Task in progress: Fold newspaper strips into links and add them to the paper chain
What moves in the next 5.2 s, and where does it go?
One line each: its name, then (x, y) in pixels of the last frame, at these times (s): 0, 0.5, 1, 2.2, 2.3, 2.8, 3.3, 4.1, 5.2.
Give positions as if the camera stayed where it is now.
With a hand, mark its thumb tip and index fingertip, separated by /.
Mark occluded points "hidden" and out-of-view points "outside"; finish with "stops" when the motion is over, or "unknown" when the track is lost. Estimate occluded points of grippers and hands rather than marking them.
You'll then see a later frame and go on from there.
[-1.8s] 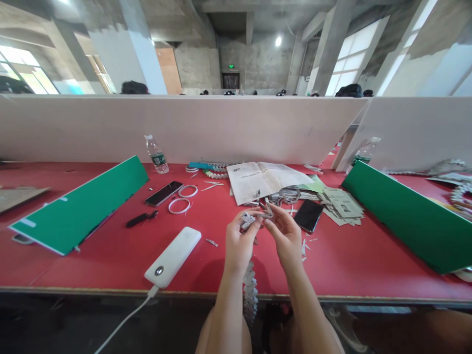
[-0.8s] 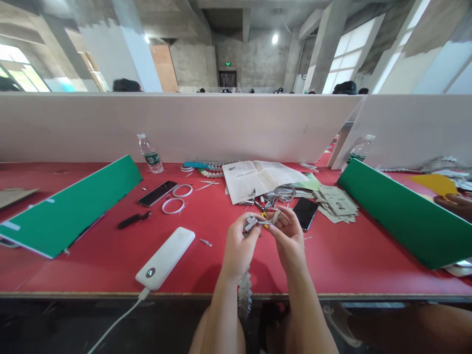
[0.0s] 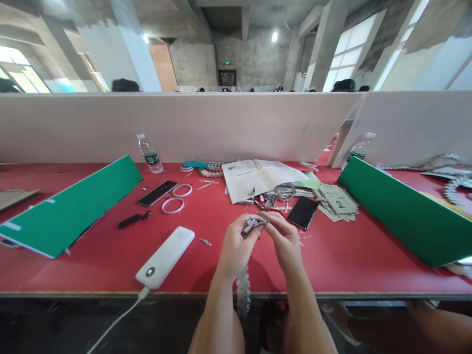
folded newspaper chain: (243, 280) (245, 281) (243, 283) (259, 267) (260, 267) (262, 270) (265, 274) stops
left hand: (264, 223)/(266, 223) (257, 217)/(258, 217) (257, 219)/(260, 222) (246, 213)/(245, 203) (247, 213)/(245, 204) (253, 215)/(250, 205) (259, 216)/(253, 205) (259, 217)/(255, 207) (262, 218)/(257, 210)

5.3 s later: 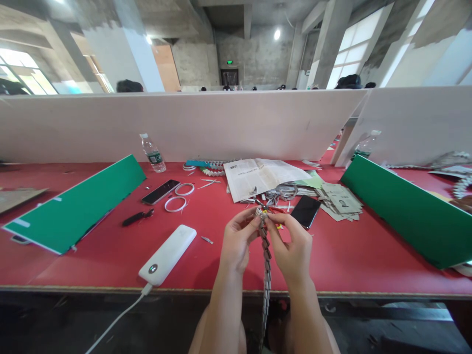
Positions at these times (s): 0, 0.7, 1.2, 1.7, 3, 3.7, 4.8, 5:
folded newspaper chain: (267, 273) (268, 274) (268, 274) (271, 276) (264, 274) (262, 273) (256, 268) (253, 271)
left hand: (264, 217)/(258, 208) (263, 215)/(260, 208) (262, 217)/(261, 209) (263, 219)/(261, 208) (261, 213)/(263, 206) (260, 214)/(264, 207) (251, 216)/(252, 218) (253, 215)/(255, 214)

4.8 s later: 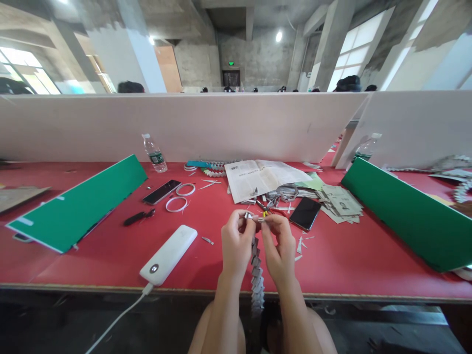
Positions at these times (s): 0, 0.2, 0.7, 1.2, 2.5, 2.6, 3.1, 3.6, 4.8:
folded newspaper chain: (257, 269) (254, 272) (258, 267) (265, 269) (268, 276) (268, 276) (269, 276) (269, 272) (273, 277)
left hand: (252, 217)/(253, 220) (254, 216)/(256, 216) (258, 216)/(257, 208) (265, 219)/(262, 209) (271, 225)/(268, 211) (271, 225)/(267, 211) (272, 227)/(269, 212) (268, 226)/(268, 212) (271, 227)/(263, 215)
right hand: (264, 225)/(263, 220) (266, 224)/(264, 220) (266, 220)/(264, 217) (268, 220)/(266, 216) (273, 221)/(272, 221) (272, 221)/(271, 222) (272, 220)/(272, 221) (271, 220)/(271, 221) (275, 228)/(274, 227)

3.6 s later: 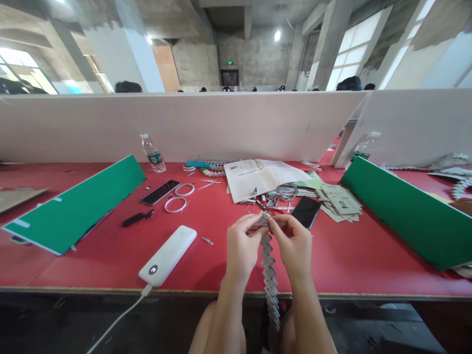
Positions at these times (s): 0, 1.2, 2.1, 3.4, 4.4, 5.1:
left hand: (268, 226)/(267, 212) (271, 226)/(263, 214) (276, 228)/(267, 217) (280, 229)/(276, 212) (277, 230)/(275, 212) (274, 231)/(275, 212)
right hand: (271, 220)/(271, 220) (275, 228)/(274, 227) (279, 231)/(280, 233) (282, 232)/(280, 225) (282, 228)/(280, 226) (280, 229)/(279, 230)

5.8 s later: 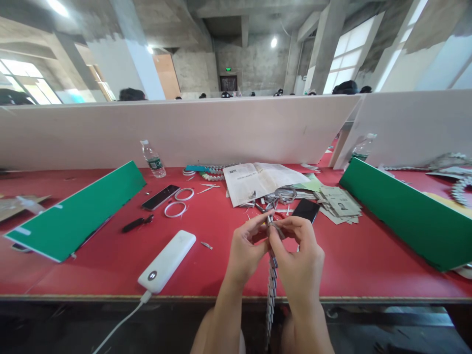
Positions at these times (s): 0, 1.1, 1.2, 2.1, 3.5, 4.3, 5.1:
left hand: (280, 237)/(274, 212) (278, 232)/(269, 217) (277, 232)/(269, 216) (275, 232)/(271, 215) (271, 232)/(266, 210) (275, 231)/(270, 212) (276, 233)/(272, 213)

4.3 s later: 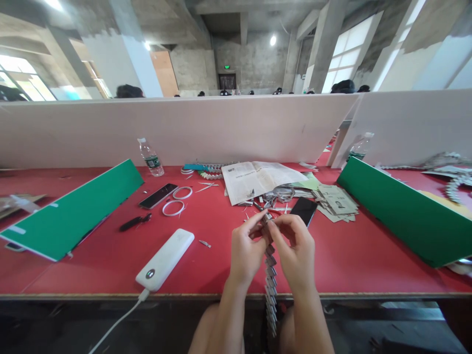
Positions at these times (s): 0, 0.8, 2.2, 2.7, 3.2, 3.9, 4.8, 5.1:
folded newspaper chain: (271, 276) (270, 277) (263, 276) (258, 275) (255, 279) (245, 296) (249, 286) (248, 281)
left hand: (273, 229)/(268, 210) (273, 231)/(270, 211) (266, 231)/(262, 208) (263, 232)/(263, 209) (263, 230)/(259, 205) (265, 232)/(270, 205) (271, 232)/(264, 203) (265, 230)/(253, 199)
right hand: (273, 225)/(273, 226) (275, 224)/(277, 230) (272, 230)/(268, 226) (273, 232)/(260, 214) (274, 229)/(265, 215) (280, 226)/(275, 215) (283, 223)/(275, 214) (275, 231)/(267, 214)

